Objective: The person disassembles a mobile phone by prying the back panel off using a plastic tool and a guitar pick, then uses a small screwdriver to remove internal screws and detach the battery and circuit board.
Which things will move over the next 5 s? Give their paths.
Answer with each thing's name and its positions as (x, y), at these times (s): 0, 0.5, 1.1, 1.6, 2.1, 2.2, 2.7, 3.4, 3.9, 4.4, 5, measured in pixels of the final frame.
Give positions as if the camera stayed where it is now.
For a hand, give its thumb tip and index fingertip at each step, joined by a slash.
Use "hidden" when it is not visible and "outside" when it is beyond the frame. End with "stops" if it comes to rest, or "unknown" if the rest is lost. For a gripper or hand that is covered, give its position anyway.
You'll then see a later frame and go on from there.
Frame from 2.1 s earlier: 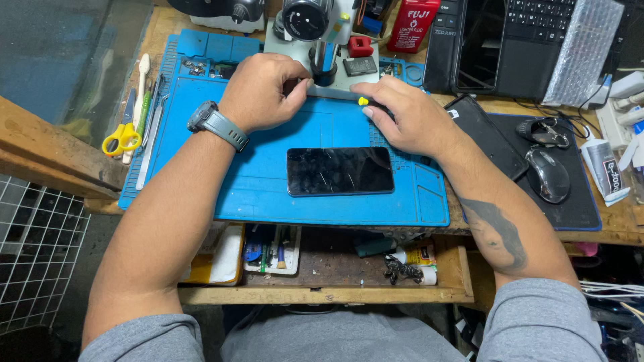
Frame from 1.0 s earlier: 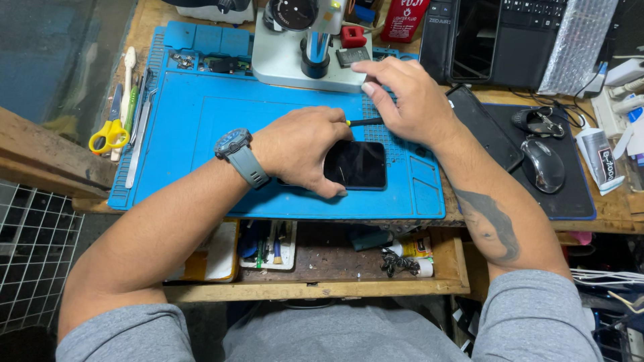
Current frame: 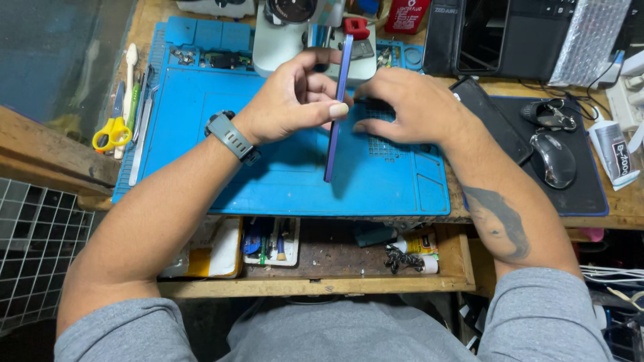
purple smartphone: (338, 108) (334, 108) (324, 107) (340, 113) (360, 128) (357, 126) (365, 116) (364, 95) (387, 71) (430, 47) (437, 52)
ejector pin on a grey strap: hidden hidden hidden hidden hidden hidden hidden (540, 6) (540, 19) (546, 29) (546, 21)
left hand: (335, 109)/(338, 60) (325, 109)/(354, 63) (318, 108)/(351, 84) (359, 127)/(353, 57) (373, 158)/(379, 103) (368, 156)/(375, 103) (344, 143)/(372, 86) (322, 79)/(359, 68) (340, 58)/(397, 45) (401, 39)/(457, 12) (417, 42)/(470, 7)
right hand: (363, 129)/(360, 101) (360, 124)/(365, 100) (361, 123)/(357, 97) (417, 85)/(421, 37) (457, 58)/(481, 5) (562, 3)/outside outside (530, 17)/(504, 12) (506, 49)/(501, 37) (490, 52)/(510, 50) (482, 47)/(501, 51)

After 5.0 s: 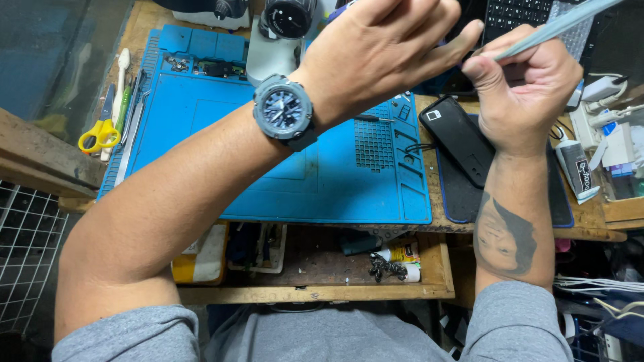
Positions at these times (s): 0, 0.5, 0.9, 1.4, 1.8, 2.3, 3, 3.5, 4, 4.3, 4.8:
purple smartphone: (428, 65) (397, 92) (312, 119) (293, 131) (292, 132) (294, 134) stops
ejector pin on a grey strap: (528, 42) (570, 24) (571, 15) hidden hidden hidden hidden hidden hidden hidden hidden
left hand: (408, 55)/(459, 25) (391, 73)/(433, 44) (280, 138)/(317, 92) (268, 126)/(314, 109) (265, 130)/(312, 113) (271, 128)/(317, 116) (278, 123)/(321, 116) (273, 126)/(319, 117) (280, 129)/(322, 117) (288, 127)/(326, 117) (286, 129)/(324, 118)
right hand: (470, 63)/(486, 68) (547, 27)/(539, 36) (420, 57)/(405, 53) (339, 134)/(328, 129) (334, 136)/(332, 136) (333, 132)/(331, 129) (335, 133)/(335, 143) (344, 139)/(339, 141) (341, 144)/(342, 146) stops

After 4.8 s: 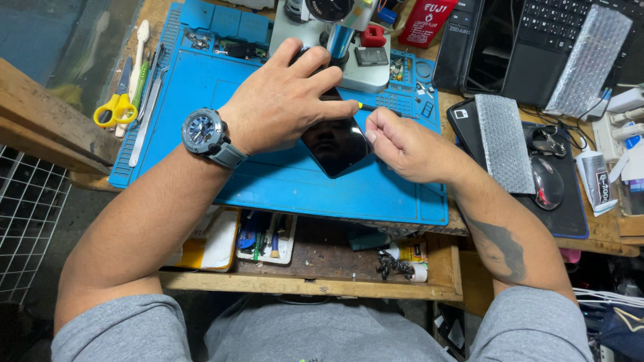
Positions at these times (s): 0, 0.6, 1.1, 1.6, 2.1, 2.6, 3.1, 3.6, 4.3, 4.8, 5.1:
purple smartphone: (323, 126) (331, 109) (336, 107) (340, 113) (329, 105) (328, 106) (330, 104) (325, 110) (330, 117) stops
straight dark metal tweezers: (151, 80) (151, 80) (151, 80) (151, 80) (151, 80) (151, 80) hidden hidden (147, 58) (189, 62) (323, 161)
left hand: (315, 117)/(357, 108) (303, 119)/(336, 80) (314, 134)/(341, 75) (338, 133)/(327, 89) (164, 87)/(153, 88) (196, 98)/(191, 108) (186, 84)/(185, 78) (142, 86)/(132, 74) (148, 93)/(129, 81) (174, 91)/(169, 78) (303, 149)/(322, 143)
right hand: (368, 135)/(373, 138) (401, 101)/(398, 90) (381, 109)/(379, 102) (360, 132)/(363, 105) (363, 129)/(365, 109) (362, 126)/(366, 109) (365, 126)/(368, 106) (367, 127)/(368, 107) stops

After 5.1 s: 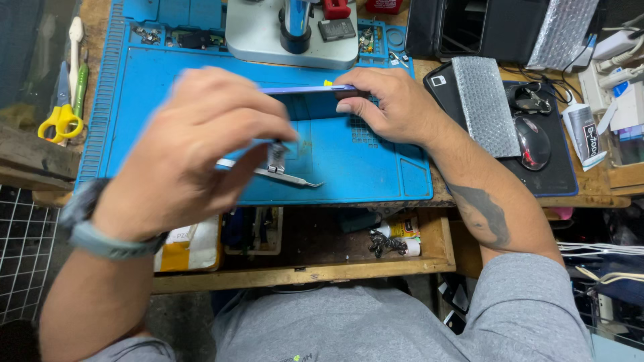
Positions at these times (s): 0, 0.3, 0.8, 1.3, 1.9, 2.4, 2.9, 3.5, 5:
straight dark metal tweezers: (277, 158) (326, 117) (326, 109) (367, 181) (364, 60) hidden hidden hidden (367, 84)
left hand: (259, 145)/(277, 137) (324, 144)/(317, 135) (323, 132)/(318, 120) (315, 119)/(306, 77) (298, 101)/(299, 79) (299, 100)/(300, 72) (298, 99)/(299, 67) (298, 100)/(299, 70) (296, 102)/(295, 72)
right hand: (339, 107)/(336, 90) (343, 109)/(339, 90) (333, 121)/(322, 152) (358, 166)/(360, 162) (376, 81)/(368, 56) (356, 81)/(345, 65) (354, 89)/(336, 77) (354, 90)/(334, 78) (354, 92)/(329, 80)

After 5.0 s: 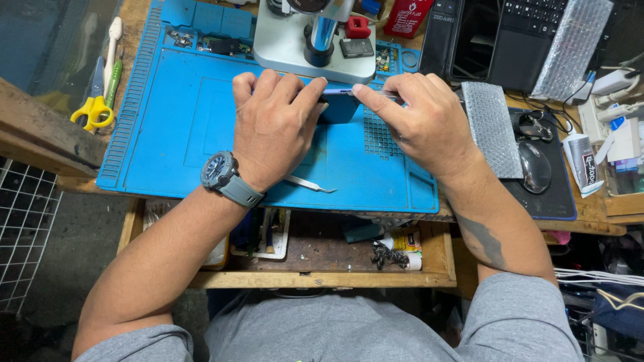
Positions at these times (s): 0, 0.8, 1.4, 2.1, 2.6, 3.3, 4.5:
purple smartphone: (317, 105) (320, 108) (324, 114) (319, 136) (319, 137) (319, 133) (317, 139)
straight dark metal tweezers: (394, 98) (398, 111) (380, 114) (373, 106) (387, 105) (377, 104) (386, 72)
small SIM card tray: hidden (350, 97) (347, 105) hidden hidden (347, 113) (355, 101)
left hand: (321, 110)/(324, 81) (326, 111)/(329, 84) (331, 114)/(336, 88) (336, 131)/(333, 102) (334, 130)/(330, 103) (330, 129)/(325, 108) (329, 133)/(322, 118)
right hand: (377, 104)/(355, 91) (358, 107)/(365, 82) (352, 105)/(361, 101) (354, 109)/(358, 109) (355, 108)/(354, 101) (346, 104)/(347, 100) (357, 79)/(354, 80)

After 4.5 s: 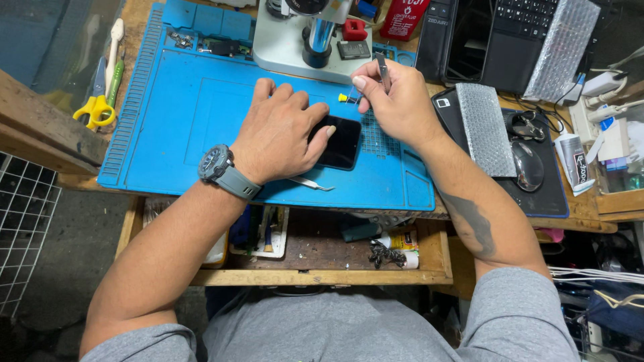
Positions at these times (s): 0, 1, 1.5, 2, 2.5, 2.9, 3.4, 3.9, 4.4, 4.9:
purple smartphone: (316, 138) (288, 94) (281, 95) (310, 138) (309, 132) stops
straight dark metal tweezers: (383, 72) (354, 120) (382, 90) (375, 110) (377, 105) (377, 104) (391, 61) (379, 38) stops
small SIM card tray: (353, 101) hidden hidden hidden hidden hidden (369, 70) (354, 62) (356, 65) (357, 68)
left hand: (329, 132)/(321, 118) (294, 73)/(275, 74) (286, 79)/(264, 76) (324, 127)/(299, 112) (320, 135)/(302, 112) (318, 138)/(300, 110) (317, 141)/(300, 114) stops
right hand: (356, 80)/(352, 80) (333, 123)/(331, 115) (364, 108)/(364, 102) (363, 130)/(357, 110) (365, 132)/(366, 113) (367, 134)/(369, 114) (365, 87)/(365, 69) (353, 60)/(358, 60) (356, 54)/(358, 56) (360, 54)/(363, 57)

